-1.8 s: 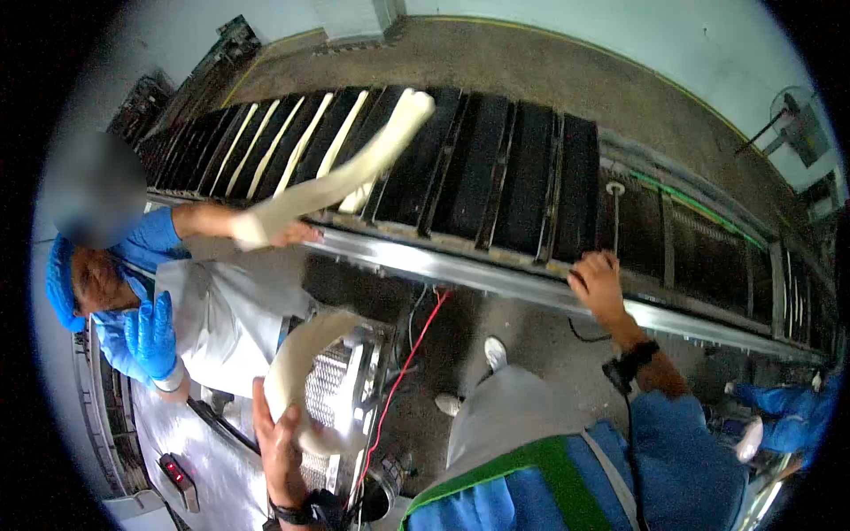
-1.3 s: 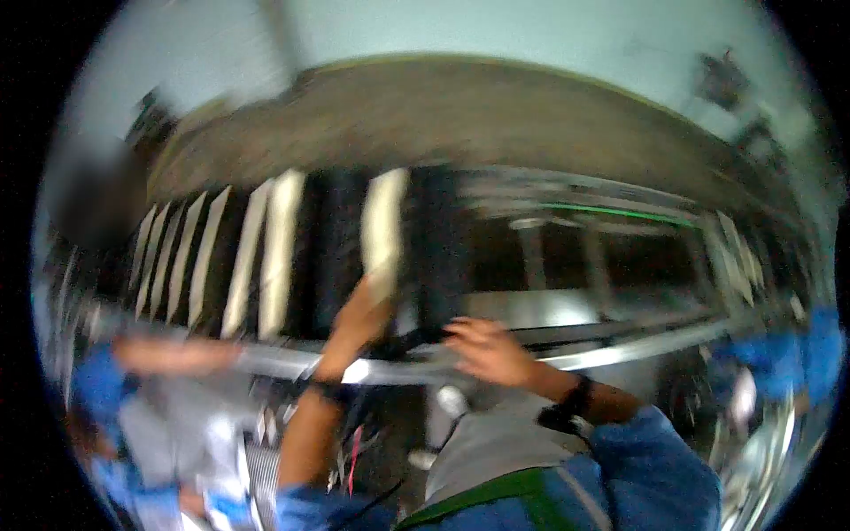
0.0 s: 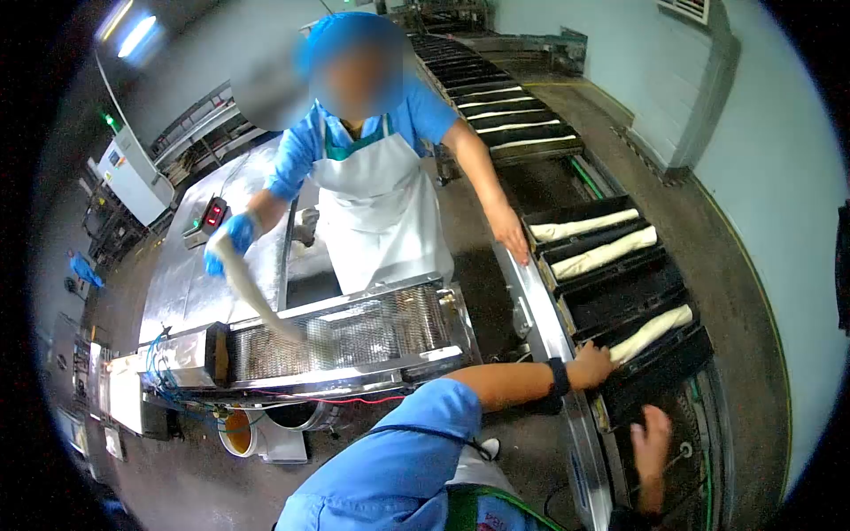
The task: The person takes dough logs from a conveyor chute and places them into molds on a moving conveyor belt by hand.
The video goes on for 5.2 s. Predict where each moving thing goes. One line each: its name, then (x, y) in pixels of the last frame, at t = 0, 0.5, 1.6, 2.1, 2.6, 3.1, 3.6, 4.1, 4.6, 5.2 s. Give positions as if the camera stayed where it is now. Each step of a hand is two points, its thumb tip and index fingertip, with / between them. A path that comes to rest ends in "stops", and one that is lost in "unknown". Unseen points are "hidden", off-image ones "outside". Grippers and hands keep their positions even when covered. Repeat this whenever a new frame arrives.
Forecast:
dough log: (651, 333) (642, 299) stops
dough log: hidden hidden (248, 355) (252, 360) (477, 300) (668, 348) (668, 348) (674, 341) (651, 340) (651, 340)
dough log: (252, 292) (252, 292) (252, 292) (252, 292) (252, 292) (629, 258) (611, 260) (619, 244) stops
black five-slot mold tray: (618, 299) (605, 271) (606, 267) (614, 271) (640, 289) (663, 292) (673, 287) (674, 283) (620, 257) (620, 257)
left hand: (601, 368)/(611, 362) (404, 384)/(411, 371) (265, 347)/(259, 349) (238, 361)/(244, 361) (438, 325)/(454, 281) (619, 301)/(629, 290) (590, 271)/(592, 268) (634, 356)/(645, 349) (584, 374)/(596, 356) (292, 410)/(282, 393)
right hand: (638, 428)/(648, 410) (594, 389)/(604, 385) (605, 394)/(616, 389) (602, 398)/(613, 390) (601, 402)/(610, 394) (605, 408)/(616, 397) (610, 408)/(619, 395) (612, 399)/(614, 388) (633, 459)/(653, 437) (578, 508)/(606, 492)

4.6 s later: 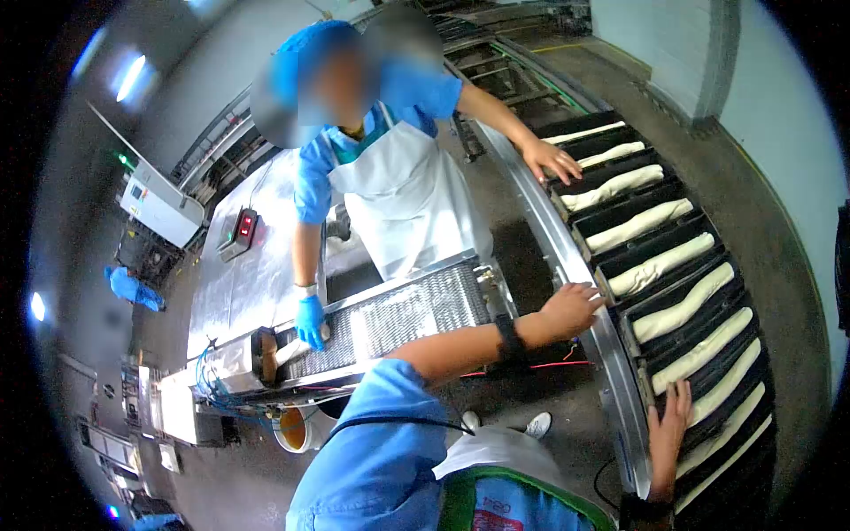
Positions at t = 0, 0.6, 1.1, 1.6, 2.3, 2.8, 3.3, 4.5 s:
dough log: hidden hidden hidden (278, 374) (295, 383) (307, 411) outside (673, 505)
black five-slot mold tray: hidden hidden outside outside outside outside outside (665, 504)
left hand: (592, 319)/(602, 300) (330, 385)/(320, 370) (290, 374)/(274, 368) (290, 380)/(278, 372) (281, 386)/(278, 374) (279, 404)/(278, 398) outside (434, 487)/(440, 475)
right hand: (655, 411)/(673, 385) (596, 465)/(623, 446) (555, 511)/(585, 500) outside/(554, 526) outside outside outside outside

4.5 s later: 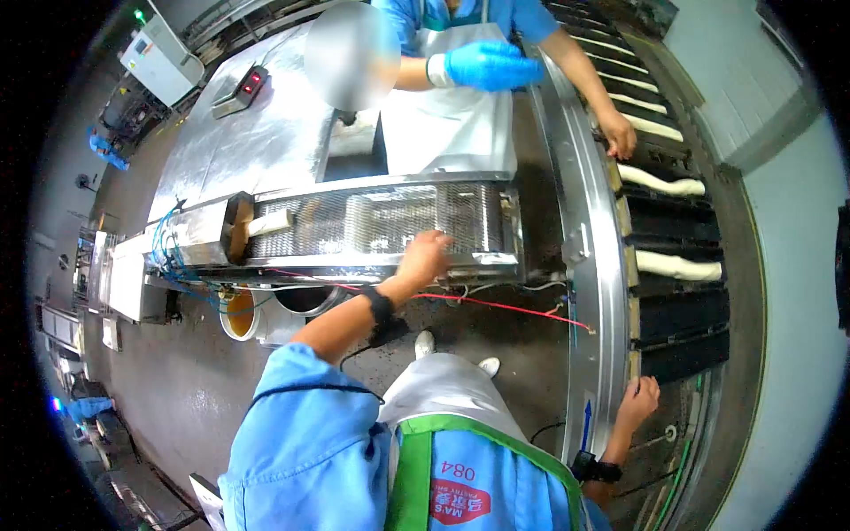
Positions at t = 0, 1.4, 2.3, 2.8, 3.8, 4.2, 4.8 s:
dough log: (270, 223) (604, 172) (699, 319) (696, 301) stops
black five-slot mold tray: (671, 272) (687, 289) (695, 291) (703, 286) (684, 266) (681, 270) (684, 281)
left hand: (442, 262)/(447, 240) (596, 172)/(575, 136) (652, 320)/(653, 315) (708, 305)/(713, 289) (413, 286)/(417, 268) (301, 264)/(292, 245) (269, 236)/(265, 228)
right hand: (638, 379)/(641, 380) (641, 399)/(644, 398) (641, 391)/(642, 390) (635, 383)/(640, 377) (642, 382)/(653, 378) (638, 384)/(649, 381) (640, 403)/(652, 401)

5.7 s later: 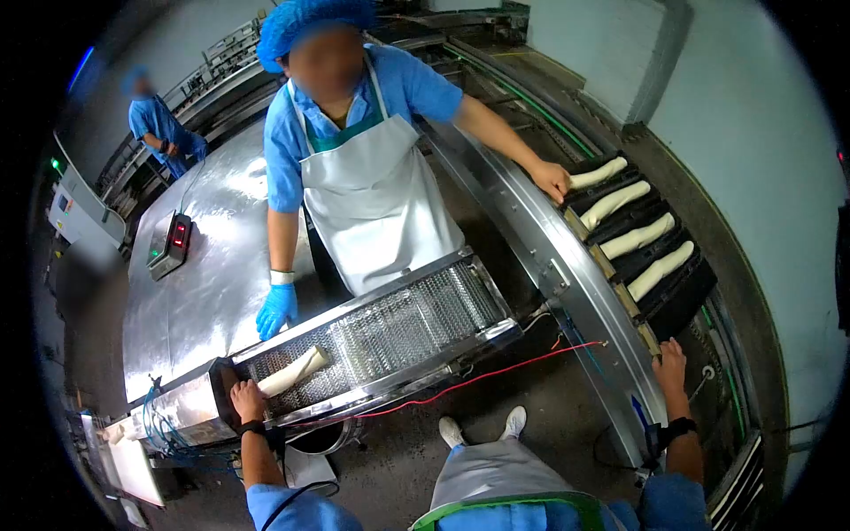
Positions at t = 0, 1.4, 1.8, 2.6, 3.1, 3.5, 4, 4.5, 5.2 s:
dough log: (292, 372) (743, 294) (692, 293) (692, 293) (692, 293) (692, 293) (692, 293) (692, 293) hidden
dough log: hidden hidden hidden hidden hidden hidden (248, 481) (271, 439) (292, 429)
black five-slot mold tray: (637, 246) (718, 252) (662, 227) stops
left hand: (259, 393)/(251, 386) (665, 326)/(662, 324) (637, 334)/(638, 325) outside outside outside (350, 511)/(338, 494) (250, 445)/(238, 436) (258, 454)/(241, 437)
right hand: (655, 359)/(663, 348) (660, 359)/(666, 341) (660, 358)/(666, 331) (585, 421)/(586, 401) (598, 451)/(600, 432) (606, 469)/(608, 450) (628, 489)/(631, 470) (609, 516)/(617, 499) outside

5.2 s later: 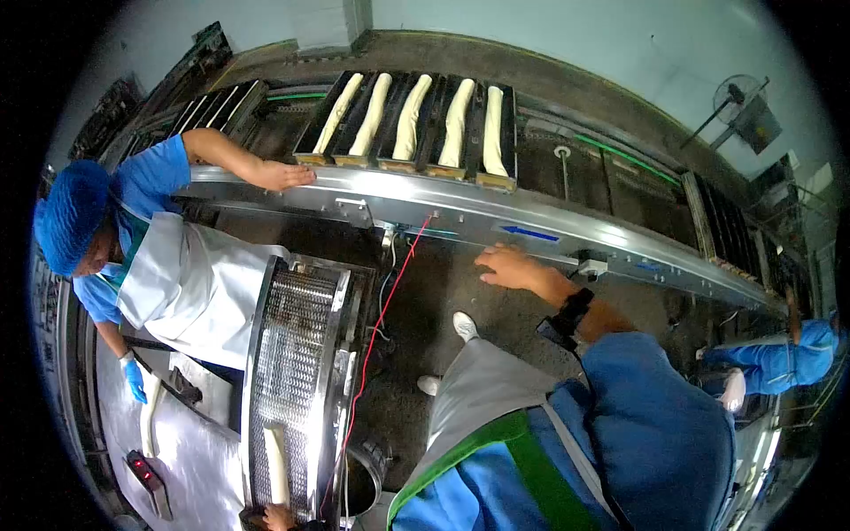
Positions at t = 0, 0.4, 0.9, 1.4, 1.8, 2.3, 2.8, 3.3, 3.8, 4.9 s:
dough log: (276, 465) (281, 452) (268, 287) (395, 128) (554, 79) (538, 163) (526, 154) (385, 117) stops
dough log: hidden hidden hidden hidden hidden hidden hidden hidden (321, 488) (330, 438)
black five-slot mold tray: (728, 228) (728, 228) (728, 228) (713, 205) (682, 169) (626, 172) (587, 178) (536, 160) (476, 154) (455, 136)
left hand: (287, 504)/(271, 506) (270, 491)/(257, 487) (312, 311)/(297, 305) (496, 113)/(479, 115) (626, 79)/(613, 74) (557, 186)/(544, 159) (537, 202)/(535, 189) (433, 348)/(421, 337) (381, 422)/(361, 416) (332, 475)/(325, 476)
right hand: (485, 283)/(477, 267) (513, 266)/(507, 252) (603, 233)/(602, 216) (666, 235)/(672, 243) (641, 216)/(641, 207) (660, 234)/(661, 225) (649, 250)/(652, 241) (606, 223)/(604, 221) (553, 206)/(554, 198) (522, 200)/(518, 189)

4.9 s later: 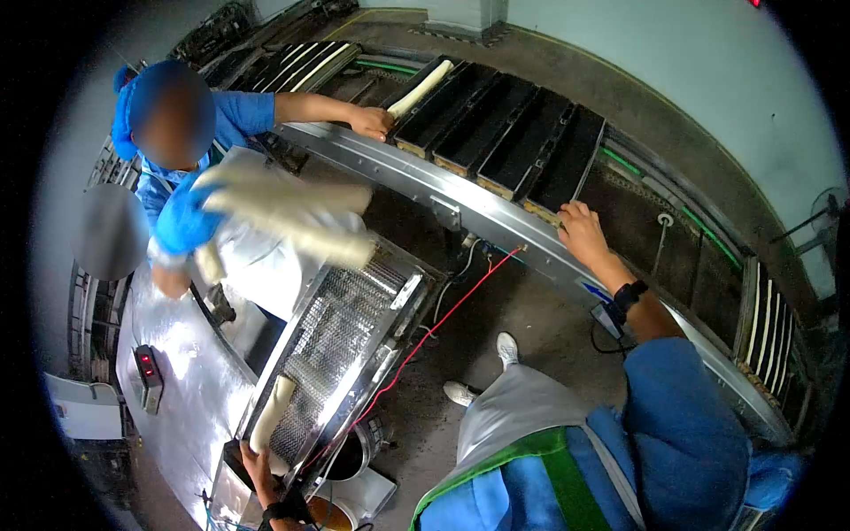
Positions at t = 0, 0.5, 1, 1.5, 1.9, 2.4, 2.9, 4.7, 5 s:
dough log: (271, 414) (357, 181) (544, 126) (526, 125) (526, 125) (534, 124) (515, 125) stops
dough log: hidden (493, 118) (493, 118) (492, 103) (487, 102) (475, 108) stops
dough log: hidden hidden hidden hidden hidden hidden hidden (276, 429) (241, 395)
black five-slot mold tray: (494, 130) (546, 105) (556, 81) (507, 75) (488, 83) (493, 93) (480, 110) (435, 120) (472, 99)
left hand: (263, 448)/(257, 446) (346, 197)/(314, 178) (517, 166)/(517, 161) (465, 131)/(461, 136) (480, 114)/(480, 102) (510, 177)/(504, 155) (450, 251)/(445, 232) (259, 431)/(262, 430) (228, 391)/(224, 388)
right hand: (562, 231)/(561, 216) (577, 220)/(572, 214) (582, 214)/(579, 208) (567, 208)/(560, 192) (564, 211)/(561, 199) (567, 223)/(564, 209) (557, 218)/(555, 204) (543, 210)/(540, 196) (551, 217)/(547, 193)

